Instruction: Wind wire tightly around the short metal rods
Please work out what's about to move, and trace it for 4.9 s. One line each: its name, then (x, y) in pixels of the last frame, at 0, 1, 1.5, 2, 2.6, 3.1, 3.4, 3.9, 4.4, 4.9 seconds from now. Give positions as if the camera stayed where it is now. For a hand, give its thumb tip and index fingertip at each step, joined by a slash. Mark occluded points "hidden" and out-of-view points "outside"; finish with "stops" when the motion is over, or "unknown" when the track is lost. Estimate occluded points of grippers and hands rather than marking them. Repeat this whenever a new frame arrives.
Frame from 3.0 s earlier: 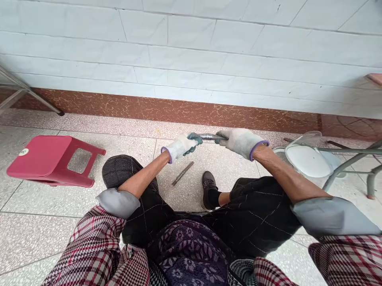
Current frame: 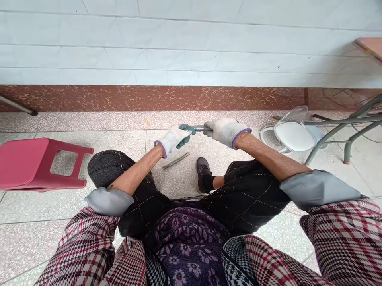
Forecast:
thick metal rod with silver wire coil: (201, 129) (208, 95) (201, 105) (197, 113) (194, 130) (200, 125) (193, 104) (190, 133) (187, 120) (184, 109)
thin dark metal rod: (176, 160) (182, 152) (174, 162) (179, 158) (183, 158) (182, 156) (187, 157) (180, 157) (178, 162) (181, 163)
left hand: (192, 130)/(194, 132) (193, 133)/(196, 134) (191, 135)/(189, 135) (189, 129)/(193, 130) (186, 132)/(189, 132) (193, 139)/(196, 138) (190, 130)/(195, 131) (184, 133)/(186, 134) (190, 137)/(192, 137) (184, 129)/(190, 128)
right hand: (205, 135)/(207, 134) (211, 106)/(212, 111) unknown

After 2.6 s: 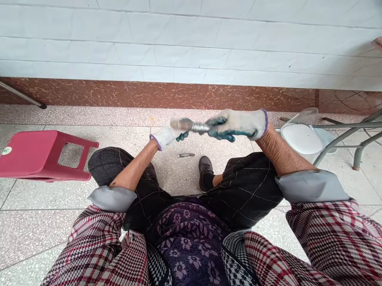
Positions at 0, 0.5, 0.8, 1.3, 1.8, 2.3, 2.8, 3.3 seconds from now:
thick metal rod with silver wire coil: (199, 127) (205, 123) (199, 101) (195, 130) (192, 117) (190, 106) (198, 145) (195, 123)
left hand: (190, 130)/(194, 130) (197, 137)/(201, 136) (194, 127)/(200, 128) (188, 130)/(191, 132) (195, 135)/(196, 134) (189, 127)/(195, 125) (189, 135)/(192, 134) (192, 131)/(195, 131)
right hand: (203, 135)/(206, 134) (207, 132)/(208, 129) (206, 109)/(209, 108) (201, 139)/(203, 137) unknown

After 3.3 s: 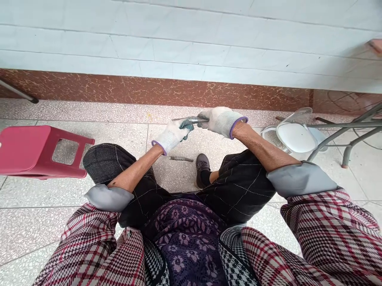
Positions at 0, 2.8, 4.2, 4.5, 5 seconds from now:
thick metal rod with silver wire coil: (193, 120) (191, 116) hidden (194, 113) (190, 88)
thin dark metal rod: (181, 159) (180, 156) (180, 161) (169, 167) (173, 166)
left hand: (190, 128)/(193, 128) (187, 125)/(187, 127) (185, 133)/(185, 129) (188, 128)/(189, 129) (181, 107)/(184, 107)

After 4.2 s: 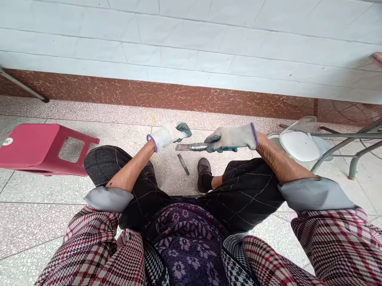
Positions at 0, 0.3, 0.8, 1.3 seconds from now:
thick metal rod with silver wire coil: hidden (199, 117) (195, 94) (198, 145)
thin dark metal rod: (183, 164) (172, 169) (176, 169) (169, 169)
left hand: (189, 136)/(189, 133) (192, 132)/(193, 133) (187, 112)/(189, 112) (191, 132)/(192, 130)

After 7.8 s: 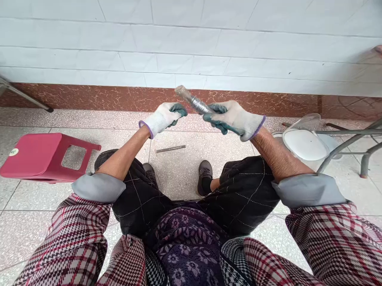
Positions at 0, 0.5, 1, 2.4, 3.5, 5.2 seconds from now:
thick metal rod with silver wire coil: (199, 105) (200, 108) (199, 136) hidden (203, 134) (194, 109)
thin dark metal rod: (171, 149) (172, 153) (175, 152) (170, 157) (178, 154) (179, 156)
left hand: (183, 116)/(187, 117) (183, 130)/(190, 130) (190, 139)/(192, 138) (189, 132)/(192, 131) (194, 138)/(197, 136) (187, 128)/(190, 127)
right hand: (204, 118)/(206, 118) (206, 121)/(209, 123) (197, 142)/(197, 139) unknown

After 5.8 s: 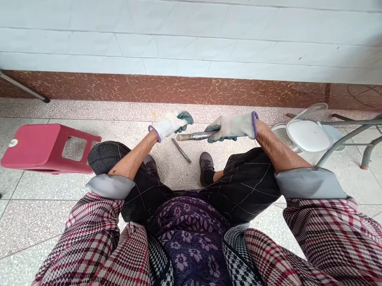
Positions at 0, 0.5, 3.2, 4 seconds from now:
thin dark metal rod: (181, 150) (182, 150) (176, 149) (171, 148)
left hand: (187, 123)/(191, 123) (194, 121)/(196, 122) (192, 117)/(193, 116) (189, 130)/(192, 130)

